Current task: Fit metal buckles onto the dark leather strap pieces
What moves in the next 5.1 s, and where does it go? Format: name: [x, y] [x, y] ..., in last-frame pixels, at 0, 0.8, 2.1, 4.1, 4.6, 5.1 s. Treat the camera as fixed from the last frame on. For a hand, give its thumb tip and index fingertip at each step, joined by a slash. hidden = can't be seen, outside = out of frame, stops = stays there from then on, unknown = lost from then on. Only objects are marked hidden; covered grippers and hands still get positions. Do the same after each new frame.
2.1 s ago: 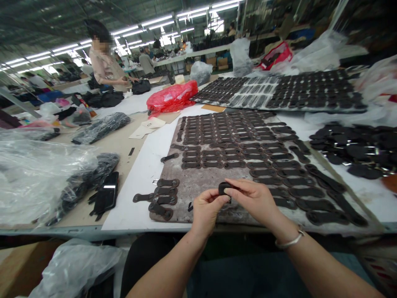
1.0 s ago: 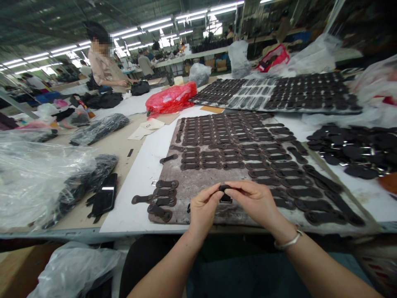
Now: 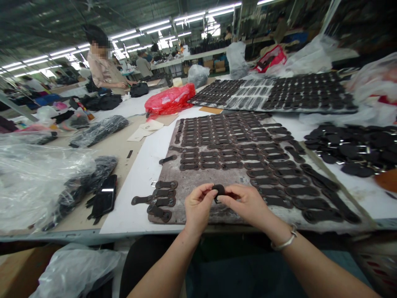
folded dark leather strap with buckle: [218, 191] [218, 193] [230, 198] [229, 199] [237, 201] hidden
left hand: [216, 191]/[213, 186] [213, 191]/[215, 201] [230, 201]/[231, 209] unknown
right hand: [220, 198]/[222, 199] [219, 198]/[227, 206] [226, 191]/[227, 200] [230, 202]/[238, 209] [237, 202]/[248, 209] [325, 146]/[309, 147]

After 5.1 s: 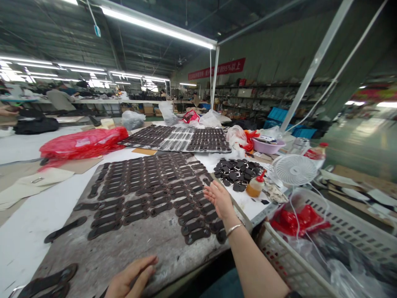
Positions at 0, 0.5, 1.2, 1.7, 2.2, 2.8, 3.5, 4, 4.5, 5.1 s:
dark leather strap piece: [105, 229] [105, 229] [109, 230] [103, 270] [130, 261] [124, 262] [121, 272] [128, 263] [143, 249] [141, 254]
right hand: [212, 182]/[209, 181] [162, 230]/[159, 226] [152, 246]/[148, 244] [140, 250]/[131, 242] [135, 263]/[127, 256] [128, 258]/[128, 262] unknown

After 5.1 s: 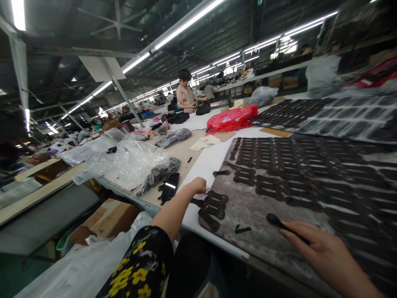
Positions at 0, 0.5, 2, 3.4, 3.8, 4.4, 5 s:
dark leather strap piece: [285, 228] [291, 225] [281, 221] [278, 229] [282, 229] [279, 229] [286, 230]
rectangular metal buckle: [207, 191] [227, 176] [270, 214] [277, 229] [279, 228] [280, 230] [285, 234]
left hand: [209, 185]/[208, 183] [225, 178]/[224, 175] [274, 218]/[272, 214] [276, 233]/[276, 221] [275, 226]/[276, 218] [282, 231]/[272, 220] [282, 237]/[277, 228]
right hand: [283, 234]/[278, 226] [288, 227]/[280, 220] [292, 233]/[282, 223] unknown

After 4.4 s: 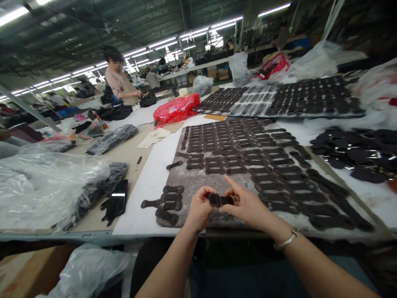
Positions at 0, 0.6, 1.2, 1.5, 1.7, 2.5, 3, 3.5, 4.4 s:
dark leather strap piece: [221, 200] [225, 199] [228, 195] [221, 191] [221, 192] [220, 194] [227, 192] [224, 196] [226, 193]
rectangular metal buckle: [220, 201] [223, 204] [226, 208] [223, 204] [221, 205] [223, 206] [225, 201] hidden hidden
left hand: [221, 201]/[215, 195] [224, 206]/[220, 200] [229, 203]/[228, 194] [222, 197]/[220, 191] [221, 196]/[220, 193] [222, 196]/[220, 198] [220, 195]/[224, 190] [221, 198]/[219, 188] [228, 201]/[231, 199]
right hand: [223, 208]/[224, 176] [225, 208]/[229, 170] [233, 197]/[232, 170] [227, 199]/[225, 178] [226, 197]/[221, 186] [227, 194]/[221, 189] [231, 189]/[228, 188] [229, 194]/[225, 191] [230, 191]/[227, 188]

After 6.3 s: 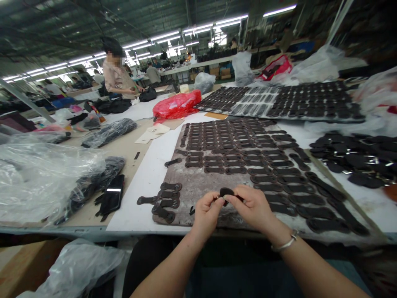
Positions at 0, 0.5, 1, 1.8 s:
dark leather strap piece: [226, 193] [224, 196] [224, 194] [221, 200]
left hand: [223, 199]/[227, 202] [218, 196]/[223, 205] [220, 197]/[222, 189] [219, 194]/[219, 197]
right hand: [227, 196]/[236, 206] [228, 203]/[224, 181] [227, 197]/[224, 189] [223, 198]/[232, 209]

